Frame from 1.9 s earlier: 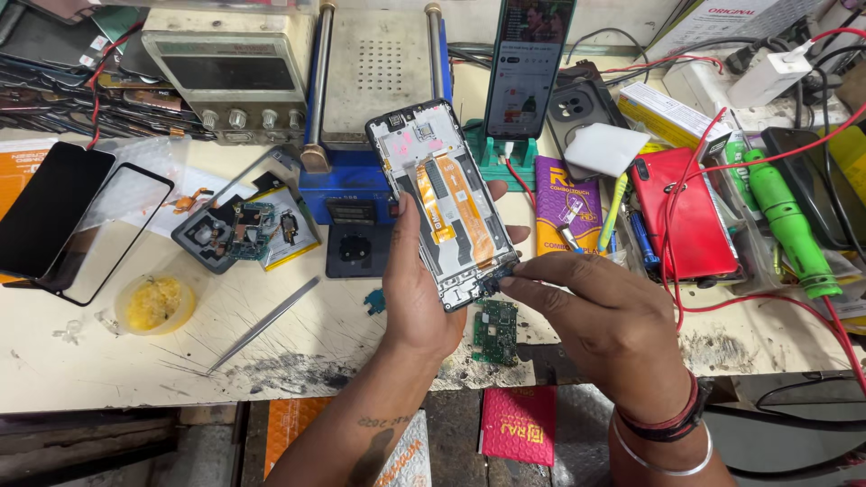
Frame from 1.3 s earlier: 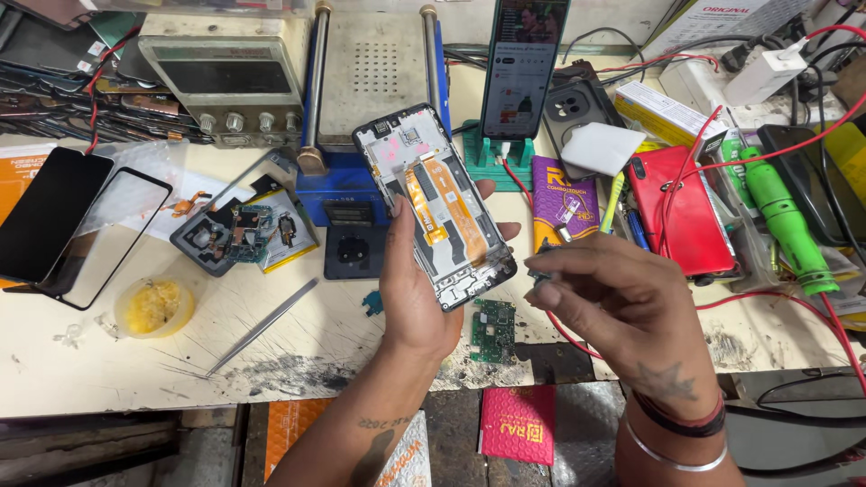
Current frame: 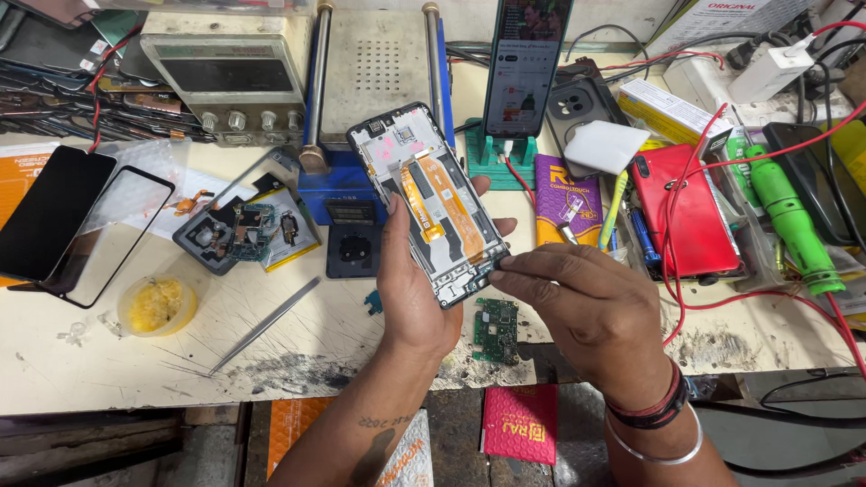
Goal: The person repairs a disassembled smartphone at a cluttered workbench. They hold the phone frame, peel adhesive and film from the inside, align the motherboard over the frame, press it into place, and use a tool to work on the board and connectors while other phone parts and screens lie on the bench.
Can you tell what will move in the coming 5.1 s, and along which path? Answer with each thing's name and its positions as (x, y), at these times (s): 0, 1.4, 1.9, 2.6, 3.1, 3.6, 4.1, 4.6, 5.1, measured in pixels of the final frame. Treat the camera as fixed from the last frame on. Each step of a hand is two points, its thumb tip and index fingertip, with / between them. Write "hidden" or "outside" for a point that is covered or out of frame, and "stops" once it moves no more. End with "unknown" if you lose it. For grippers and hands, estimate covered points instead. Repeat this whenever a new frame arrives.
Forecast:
smartphone frame with orange flex cables: (428, 204) (436, 212) (444, 219) (449, 223) (447, 221) (440, 221) (431, 220) stops
small charging port circuit board: (486, 275) (487, 273) (490, 282) (488, 286) (487, 282) (484, 284) (475, 283) (478, 281) (474, 288)
left hand: (391, 203)/(446, 165) (399, 206)/(450, 171) (406, 211)/(462, 178) (408, 213)/(465, 185) (409, 209)/(464, 181) (403, 211)/(458, 182) (393, 210)/(448, 177) stops
right hand: (526, 290)/(498, 274) (511, 280)/(505, 271) (515, 288)/(513, 270) (509, 289)/(505, 272) (510, 284)/(500, 270) (504, 294)/(499, 269) (514, 298)/(495, 279) (504, 290)/(492, 279) (505, 301)/(483, 281)

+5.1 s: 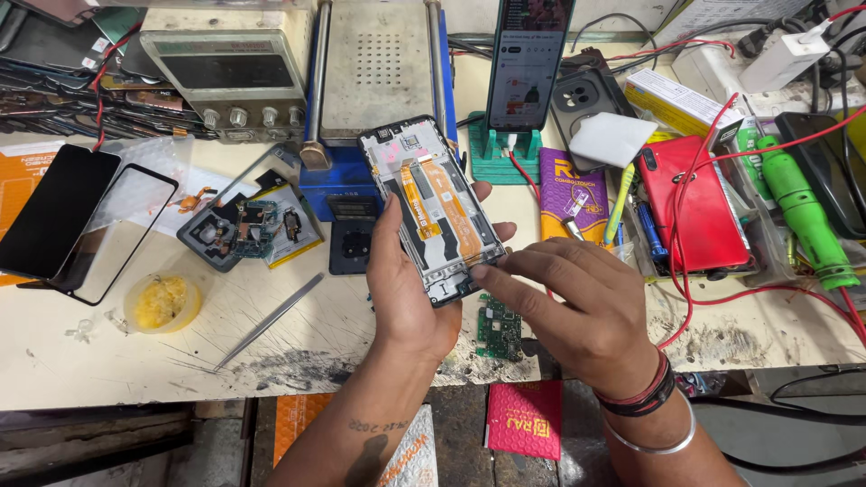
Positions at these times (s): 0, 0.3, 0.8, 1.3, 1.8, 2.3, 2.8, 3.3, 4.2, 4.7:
smartphone frame with orange flex cables: (430, 210) (421, 211) (431, 213) (432, 217) (426, 218) (477, 234) (551, 291) (541, 305) (539, 307) (528, 308)
small charging port circuit board: (474, 280) (463, 284) (484, 277) (489, 282) (482, 286) (522, 311) (589, 390) (550, 380) stops
left hand: (388, 200)/(450, 164) (381, 200)/(443, 168) (395, 207)/(451, 175) (400, 212)/(457, 182) (393, 217)/(450, 189) (440, 232)/(501, 205) (533, 328)/(560, 307) (542, 385)/(545, 362) (528, 381)/(535, 366) (539, 386)/(537, 359)
right hand: (507, 294)/(483, 272) (493, 295)/(466, 276) (502, 294)/(475, 279) (503, 305)/(481, 291) (497, 316)/(476, 297) (554, 300)/(571, 273) (610, 373)/(578, 356) (566, 370)/(546, 355) (551, 382)/(539, 357) (554, 388)/(540, 356)

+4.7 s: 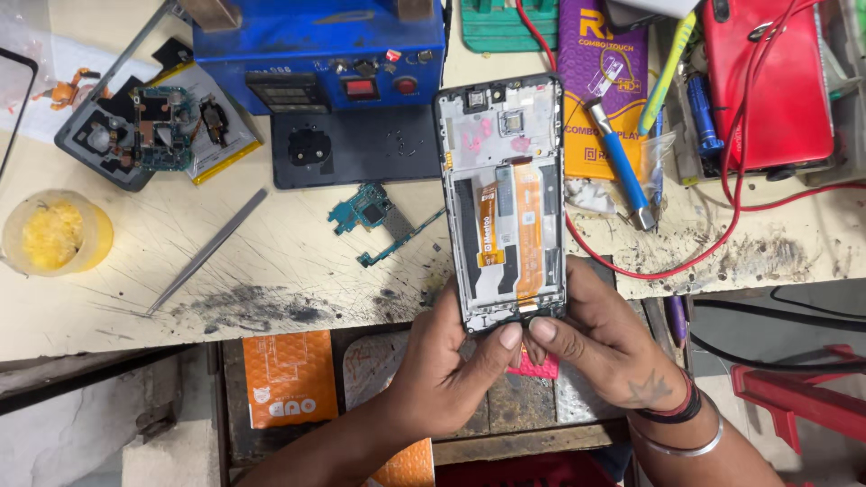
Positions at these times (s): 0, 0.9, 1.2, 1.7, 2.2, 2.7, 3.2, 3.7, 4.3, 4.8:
smartphone frame with orange flex cables: (505, 203) (482, 221) (500, 223) (498, 227) (489, 222) (490, 218) (485, 218) (481, 220) stops
left hand: (514, 333)/(515, 286) (507, 342)/(505, 289) (519, 346)/(514, 295) (515, 350)/(514, 295) (505, 338)/(513, 288) stops
right hand: (539, 325)/(521, 277) (545, 323)/(542, 270) (541, 320)/(549, 277) (530, 324)/(548, 275) (546, 322)/(545, 270) (535, 329)/(541, 265) (532, 328)/(537, 266) stops

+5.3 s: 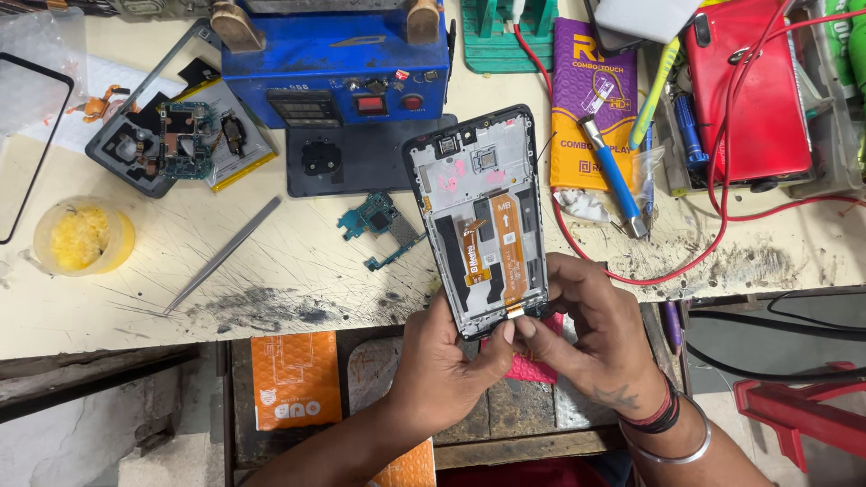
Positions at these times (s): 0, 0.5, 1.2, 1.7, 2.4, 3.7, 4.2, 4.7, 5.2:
smartphone frame with orange flex cables: (479, 223) (478, 222) (483, 224) (484, 225) (484, 228) (471, 257) (479, 265) (469, 263) (479, 266)
small charging port circuit board: (518, 321) (517, 318) (520, 321) (521, 321) (526, 325) (514, 359) (515, 369) (505, 364) (514, 368)
left hand: (511, 330)/(499, 291) (508, 328)/(497, 288) (510, 329)/(501, 287) (508, 328)/(503, 286) (516, 335)/(515, 296) (511, 372)/(506, 323) (507, 373)/(502, 336) (498, 368)/(493, 329) (502, 372)/(496, 338)
right hand: (523, 326)/(538, 263) (520, 323)/(537, 259) (526, 328)/(535, 266) (525, 329)/(537, 265) (532, 333)/(537, 271) (546, 368)/(538, 285) (545, 3)/outside outside (576, 295)/(583, 244)

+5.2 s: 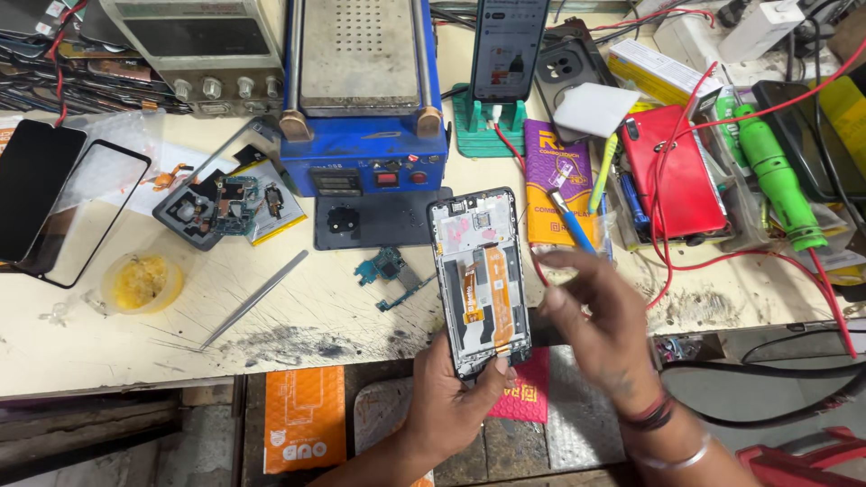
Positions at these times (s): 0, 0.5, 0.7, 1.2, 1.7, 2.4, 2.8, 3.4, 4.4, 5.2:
smartphone frame with orange flex cables: (480, 281) (490, 283) (492, 286) (485, 292) (484, 286) (475, 262) (473, 260) (477, 261) (478, 264) (465, 270)
small charging port circuit board: (509, 357) (523, 356) (525, 359) (517, 365) (515, 358) (519, 341) (517, 338) (519, 337) (517, 336) (503, 336)
left hand: (500, 359)/(495, 335) (517, 365)/(511, 340) (517, 366)/(510, 343) (510, 373)/(504, 351) (509, 369)/(502, 347) (516, 354)/(503, 318) (518, 353)/(502, 318) (522, 353)/(502, 319) (504, 343)/(505, 317) (485, 341)/(488, 310)
right hand: (548, 294)/(551, 261) (536, 338)/(557, 293) (539, 343)/(559, 295) (531, 352)/(554, 304) (529, 353)/(552, 305) (537, 345)/(546, 282) (527, 346)/(540, 274) (525, 346)/(533, 272) (528, 347)/(533, 271) (514, 343)/(511, 326)

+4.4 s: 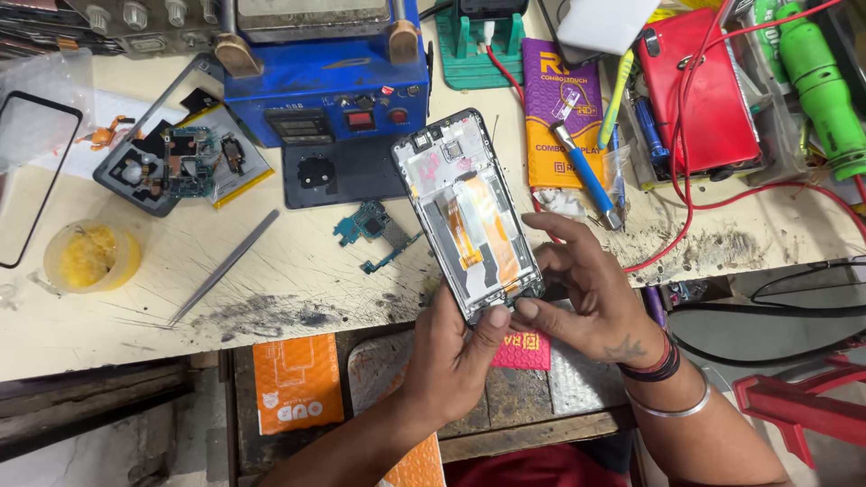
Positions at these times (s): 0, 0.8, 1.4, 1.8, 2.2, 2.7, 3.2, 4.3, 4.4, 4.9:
smartphone frame with orange flex cables: (467, 216) (451, 224) (450, 225) (452, 222) (454, 220) (456, 225) (464, 227) (465, 221) stops
small charging port circuit board: (514, 298) (497, 298) (495, 305) (490, 306) (488, 307) (490, 310) (501, 314) (520, 306) (518, 303) (528, 302)
left hand: (499, 308)/(500, 277) (477, 307)/(480, 269) (476, 307)/(486, 275) (474, 305)/(482, 276) (472, 304)/(485, 276) (472, 306)/(488, 279) (478, 311)/(494, 288) (491, 306)/(501, 291) (493, 308)/(503, 293) (506, 312)/(511, 297)
right hand: (526, 308)/(531, 221) (510, 305)/(507, 288) (520, 318)/(501, 291) (513, 313)/(499, 296) (514, 319)/(496, 298) (514, 318)/(495, 300) (519, 311)/(509, 302) (555, 280)/(552, 255) (554, 282)/(552, 254) (547, 296)/(555, 245)

